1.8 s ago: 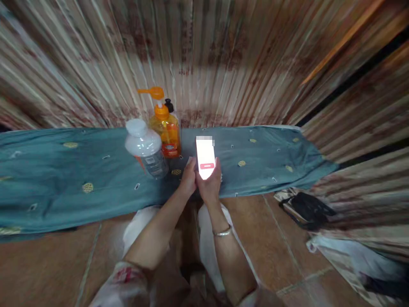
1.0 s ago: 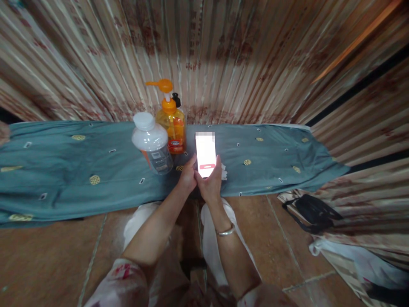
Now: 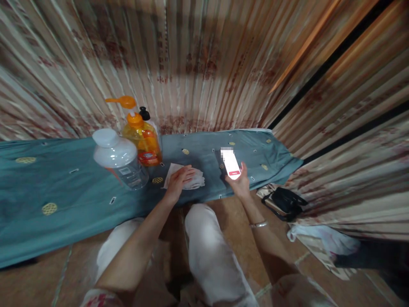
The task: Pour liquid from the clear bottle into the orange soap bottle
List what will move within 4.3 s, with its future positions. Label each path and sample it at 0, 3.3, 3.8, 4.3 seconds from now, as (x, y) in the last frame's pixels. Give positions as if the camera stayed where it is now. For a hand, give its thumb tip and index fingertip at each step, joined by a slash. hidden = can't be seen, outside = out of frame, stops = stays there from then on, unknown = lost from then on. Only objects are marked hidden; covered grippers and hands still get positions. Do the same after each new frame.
smartphone: (231, 163) (270, 155) stops
white bottle cap: (105, 136) (105, 136) (105, 136) (113, 141)
right hand: (225, 176)/(241, 162) (255, 158)/(266, 156) (183, 155)/(179, 151) (112, 144)/(121, 130)

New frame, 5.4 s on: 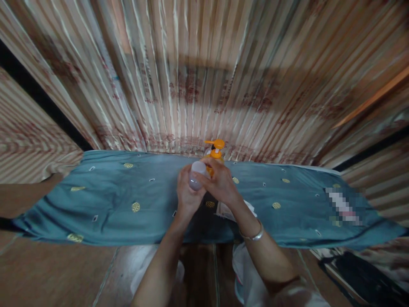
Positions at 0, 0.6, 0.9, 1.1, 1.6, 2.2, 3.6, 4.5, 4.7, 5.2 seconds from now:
white bottle cap: (198, 169) (199, 168) (199, 167) (198, 166) (198, 166) (199, 166) (209, 212) (209, 212) hidden hidden
orange soap bottle: (212, 169) (212, 169) (212, 169) (212, 169) (212, 169) (212, 169) (212, 169) (220, 168) (230, 173) (235, 180)
orange pump dispenser: (217, 149) (217, 149) (217, 149) (217, 149) (217, 149) (217, 149) (217, 149) (236, 147) (250, 150) (261, 170)
left hand: (204, 180)/(194, 167) (201, 180)/(193, 167) (200, 180)/(191, 167) (198, 178)/(192, 169) (198, 178)/(191, 170) (201, 180)/(192, 168) (204, 179)/(191, 165) (213, 191)/(182, 166) (239, 212)/(220, 184) (246, 209)/(216, 177)
right hand: (191, 173)/(196, 167) (192, 173)/(194, 156) (190, 172)/(193, 154) (186, 174)/(191, 152) (186, 173)/(192, 148) (190, 173)/(196, 149) (215, 199)/(214, 194) (224, 156)/(227, 152) (236, 158)/(239, 155) (239, 177)/(245, 169)

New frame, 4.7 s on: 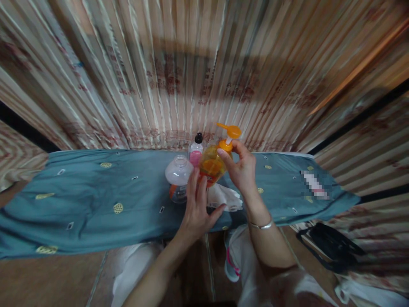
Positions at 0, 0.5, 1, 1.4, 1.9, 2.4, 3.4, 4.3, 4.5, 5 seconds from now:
orange soap bottle: (213, 165) (225, 170) (228, 178) (229, 181) (222, 180) stops
orange pump dispenser: (229, 140) (237, 159) stops
left hand: (224, 202)/(202, 177) (231, 198)/(200, 170) (229, 197)/(199, 167) stops
right hand: (218, 150)/(221, 146) (220, 167)/(226, 159) (216, 171)/(222, 162) (218, 171)/(219, 164) (222, 169)/(224, 161) (219, 169)/(226, 163) (220, 171)/(223, 163) (222, 170)/(224, 162) (219, 172)/(225, 159) (220, 170)/(226, 160)

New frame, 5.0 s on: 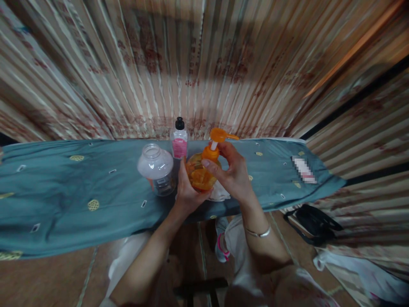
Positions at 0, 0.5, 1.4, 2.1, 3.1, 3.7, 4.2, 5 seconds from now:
orange soap bottle: (202, 172) (202, 172) (202, 172) (202, 172) (203, 178) (200, 187) (208, 193) (209, 194)
orange pump dispenser: (214, 145) (215, 145) (215, 145) (216, 145) (360, 123) (344, 129) (211, 150) (201, 156)
left hand: (212, 187)/(182, 157) (211, 188)/(182, 156) (212, 188)/(183, 157) (211, 188)/(182, 157) (207, 193)/(181, 162) (202, 200)/(180, 168) (209, 207)/(188, 172) (210, 208)/(191, 174)
right hand: (200, 161)/(208, 149) (201, 160)/(208, 149) (203, 160)/(206, 149) (199, 160)/(209, 149) (328, 131)/(312, 131) (318, 130)/(310, 134) (212, 155)/(208, 147) (208, 161)/(203, 150)

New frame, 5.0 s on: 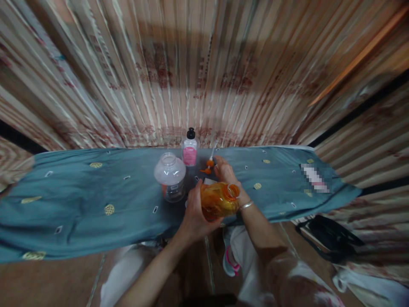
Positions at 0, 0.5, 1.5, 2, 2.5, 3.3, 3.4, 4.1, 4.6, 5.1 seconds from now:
large clear plastic bottle: (171, 177) (171, 177) (171, 177) (171, 177) (176, 176) (183, 175) (183, 175) (189, 181) (202, 192) (204, 179)
orange soap bottle: (219, 200) (210, 186) (220, 174) (223, 172) (223, 174) (222, 174) (224, 174) (220, 176) (232, 177) hidden
orange pump dispenser: (210, 163) (218, 167) stops
left hand: (220, 215)/(201, 180) (217, 203)/(191, 168) (232, 195)/(201, 161) (196, 213)/(179, 197) unknown
right hand: (216, 168)/(211, 157) (224, 172)/(222, 160) (212, 194)/(217, 180) (213, 190)/(221, 178) (214, 192)/(223, 182) (214, 192)/(221, 181) (214, 191)/(222, 179) (220, 193)/(230, 178) (187, 227)/(212, 168) (184, 195)/(209, 156)

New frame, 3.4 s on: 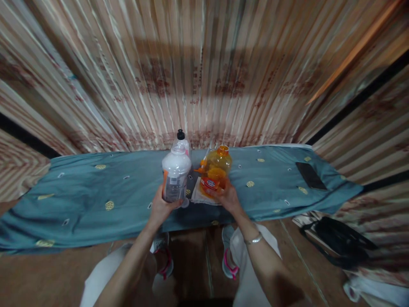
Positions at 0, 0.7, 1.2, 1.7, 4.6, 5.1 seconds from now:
large clear plastic bottle: (175, 174) (179, 178) (184, 185) (183, 172) hidden hidden
left hand: (182, 199)/(171, 188) (187, 207)/(175, 191) (191, 216)/(182, 192) (160, 196)/(169, 180) unknown
right hand: (206, 189)/(215, 179) (211, 191)/(222, 177) (167, 215)/(196, 165) (156, 183)/(186, 152) (209, 186)/(223, 170) (207, 187)/(221, 169)

